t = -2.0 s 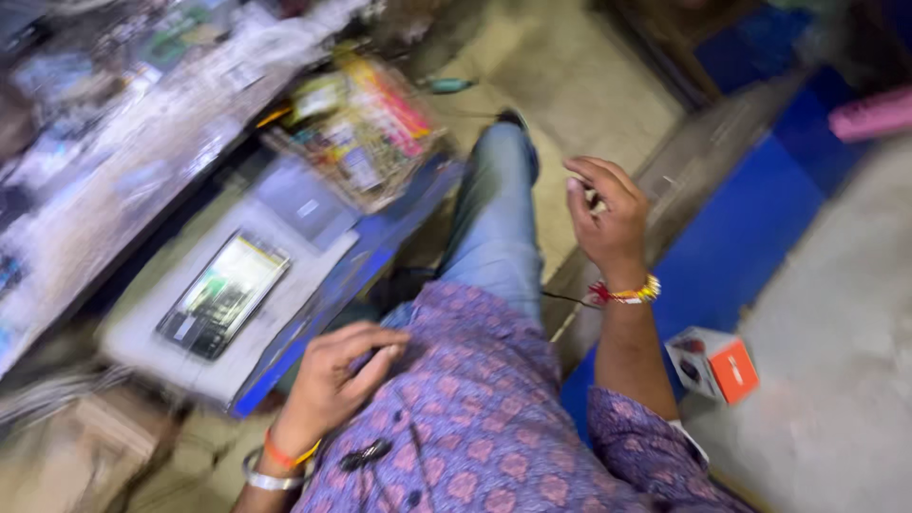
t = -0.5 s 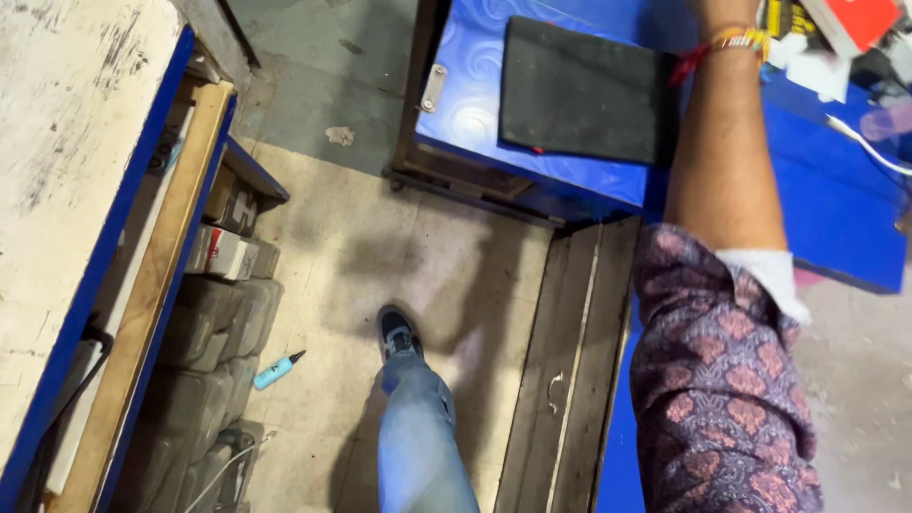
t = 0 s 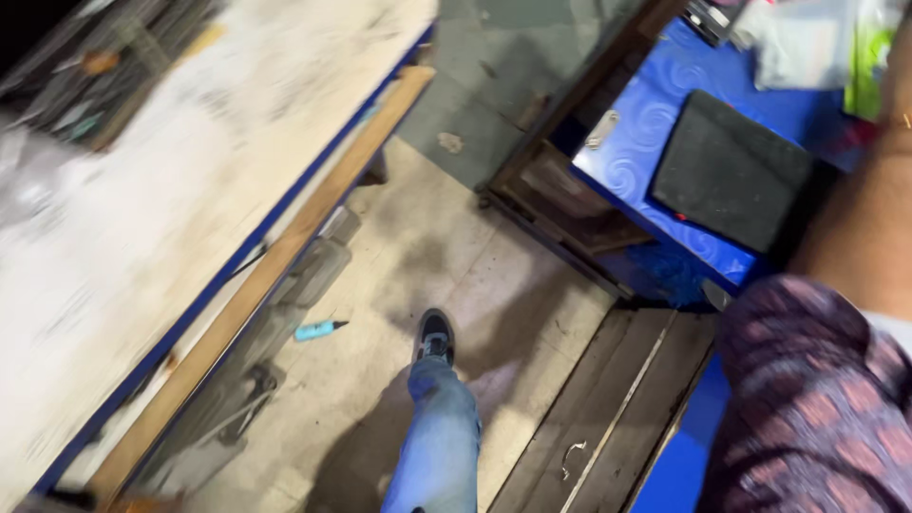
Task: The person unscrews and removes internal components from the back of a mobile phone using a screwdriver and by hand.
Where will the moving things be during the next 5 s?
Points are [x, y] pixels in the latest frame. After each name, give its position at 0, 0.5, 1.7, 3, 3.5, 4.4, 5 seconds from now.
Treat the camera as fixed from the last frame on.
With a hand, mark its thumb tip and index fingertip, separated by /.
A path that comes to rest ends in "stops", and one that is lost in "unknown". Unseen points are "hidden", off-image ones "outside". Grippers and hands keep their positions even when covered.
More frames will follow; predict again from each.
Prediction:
silver precision screwdriver: hidden hidden [310, 287] hidden [312, 459] hidden hidden

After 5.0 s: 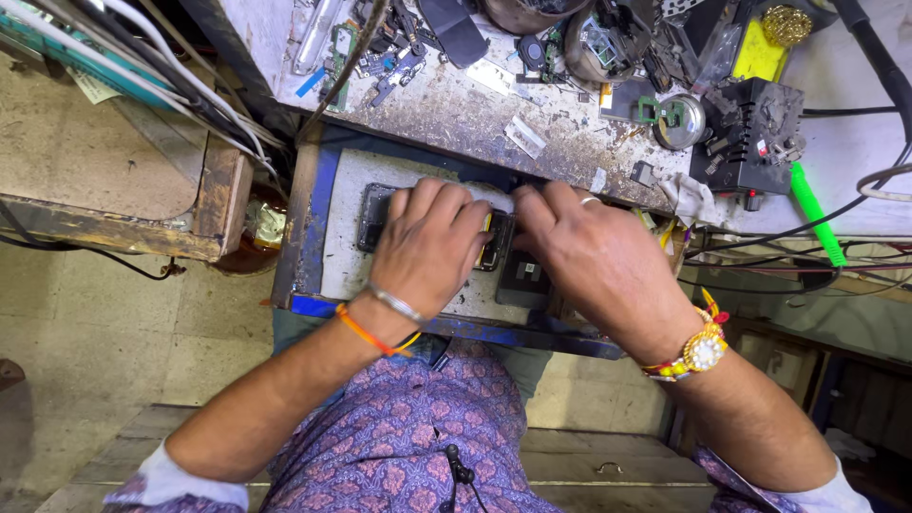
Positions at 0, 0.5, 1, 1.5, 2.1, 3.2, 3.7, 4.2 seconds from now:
silver precision screwdriver: hidden [517, 208] [566, 244] [570, 67] [595, 72] [543, 249] [559, 252] [564, 262]
left hand: [487, 245]/[486, 208] [490, 218]/[492, 212] [500, 221]/[490, 213] [494, 225]/[486, 220] [481, 259]/[478, 242] [461, 264]/[467, 233] [552, 119]/[573, 22] [549, 118]/[543, 61]
right hand: [536, 251]/[538, 226] [534, 255]/[528, 226] [566, 253]/[553, 232] [568, 71]/[588, 21] [578, 78]/[586, 62] [559, 253]/[587, 247] [570, 262]/[597, 257] [576, 270]/[602, 261]

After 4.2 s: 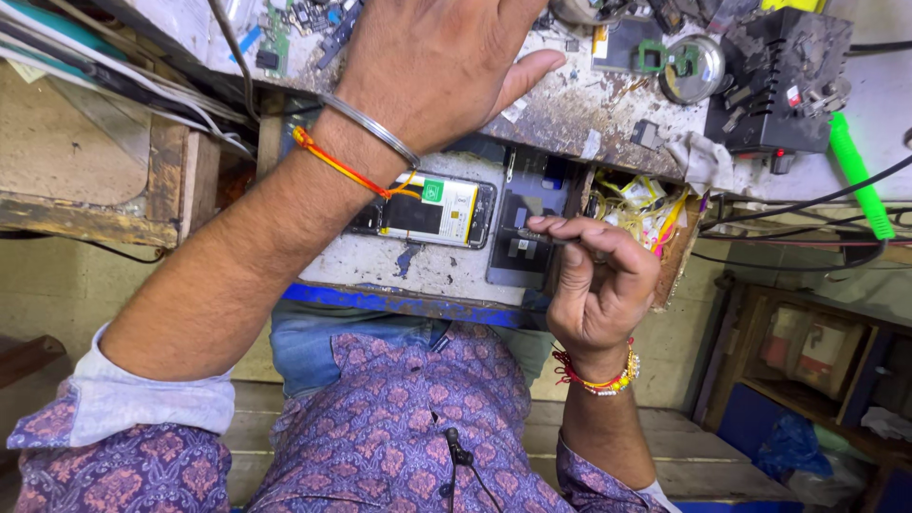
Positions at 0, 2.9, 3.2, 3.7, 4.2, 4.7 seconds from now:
silver precision screwdriver: [553, 239] [499, 208] [504, 208] [514, 208] [543, 217] [554, 236]
left hand: [533, 76]/[521, 8] outside [491, 232]/[507, 193] [441, 251]/[446, 231] [505, 220]/[504, 185] [443, 261]/[456, 168]
right hand: [566, 248]/[594, 238] [498, 219]/[540, 223] [537, 234]/[540, 220] [535, 246]/[524, 233] [575, 268]/[562, 243] [562, 252]/[585, 242]

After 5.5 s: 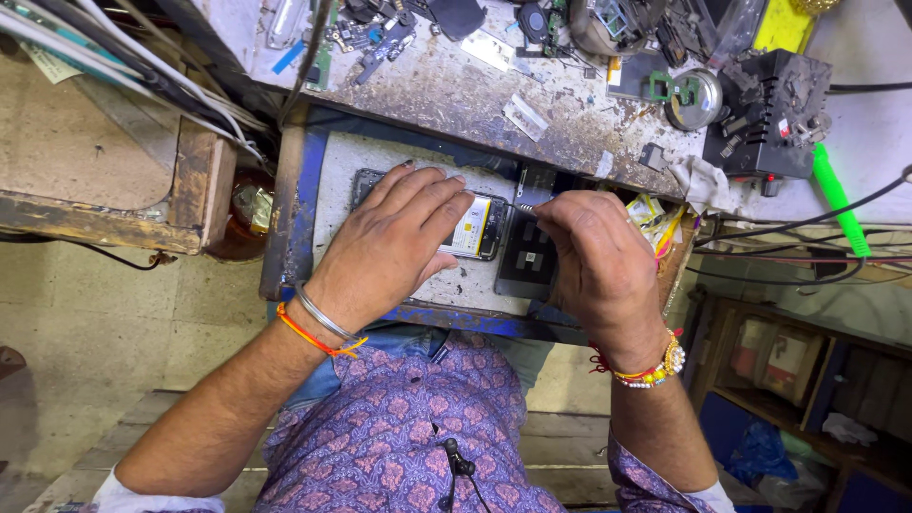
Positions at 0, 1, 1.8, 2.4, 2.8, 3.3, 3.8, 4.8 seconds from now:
opened smartphone with exposed battery: [433, 217] [433, 217] [433, 217] [433, 217] [433, 217] [431, 235] [412, 280] [438, 283]
silver precision screwdriver: [530, 211] [513, 208] [543, 219] [632, 245] [687, 229] [557, 14] [626, 65] [549, 250]
left hand: [449, 266]/[468, 197] [465, 258]/[477, 197] [505, 217]/[506, 204] [509, 232]/[530, 212] [419, 266]/[449, 189] [416, 281]/[447, 193] [416, 322]/[426, 227] [395, 203]/[484, 209]
right hand: [541, 221]/[547, 210] [539, 235]/[538, 200] [580, 260]/[566, 237] [639, 266]/[652, 257] [667, 234]/[649, 231] [556, 31]/[583, 35] [628, 81]/[623, 91] [565, 265]/[592, 259]

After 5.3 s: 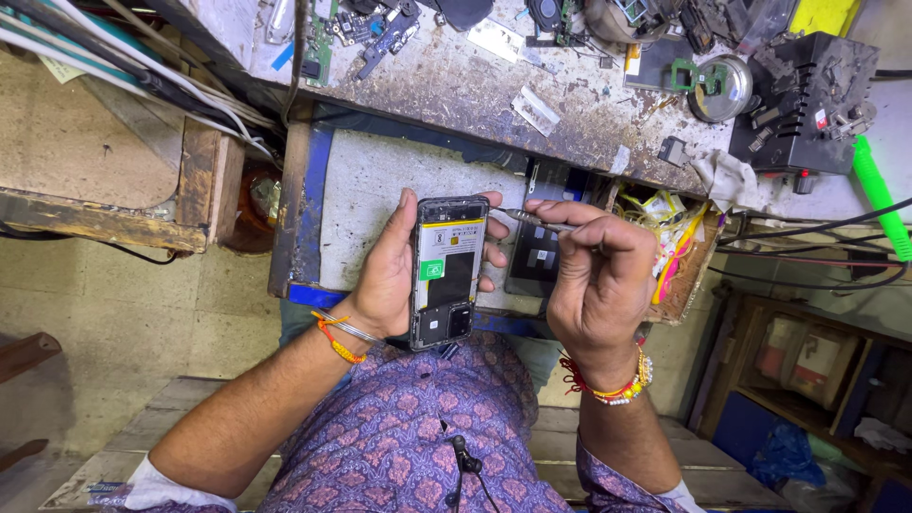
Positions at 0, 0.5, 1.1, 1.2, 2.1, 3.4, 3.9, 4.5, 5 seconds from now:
silver precision screwdriver: [544, 222] [519, 211] [512, 211] [524, 216] [533, 238] [523, 229] stops
right hand: [563, 234]/[585, 234] [545, 216]/[585, 232] [556, 254]/[527, 212] [556, 252]/[530, 207] [557, 258]/[554, 246] [544, 253]/[550, 213] [559, 261]/[538, 231] [553, 259]/[536, 230] [538, 257]/[540, 233]

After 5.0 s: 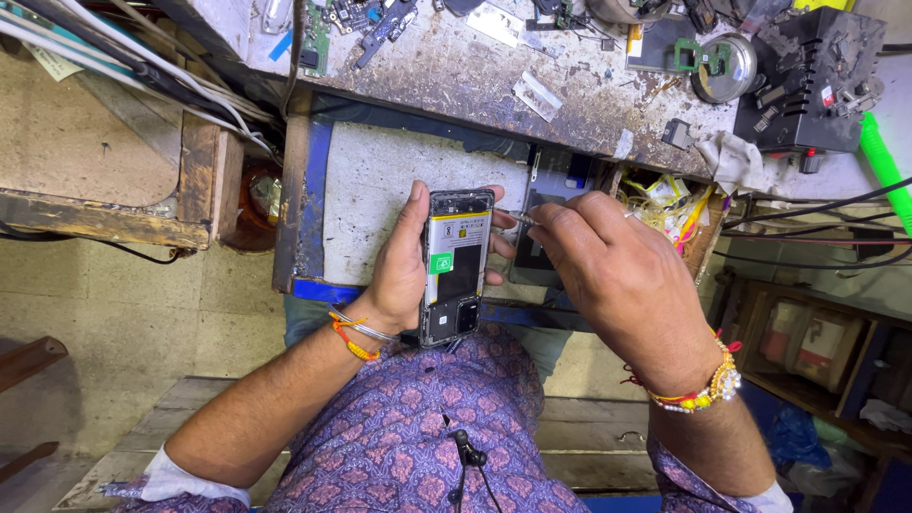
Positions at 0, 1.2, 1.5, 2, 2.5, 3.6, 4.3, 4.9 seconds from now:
opened smartphone with exposed battery: [456, 266] [457, 265] [457, 266] [475, 287] [517, 288] [501, 292] stops
silver precision screwdriver: [526, 219] [535, 222] [529, 215] [573, 209] [608, 249] [570, 240] [583, 243] [587, 245]
left hand: [414, 184]/[502, 191] [417, 184]/[503, 192] [415, 183]/[501, 190] [446, 196]/[526, 204] [508, 200]/[572, 208] [495, 207]/[556, 218] stops
right hand: [539, 246]/[541, 222] [543, 248]/[547, 213] [563, 249]/[536, 226] [596, 244]/[584, 221] [634, 276]/[630, 256] [575, 263]/[606, 256] [599, 278]/[586, 243] [593, 278]/[610, 217]

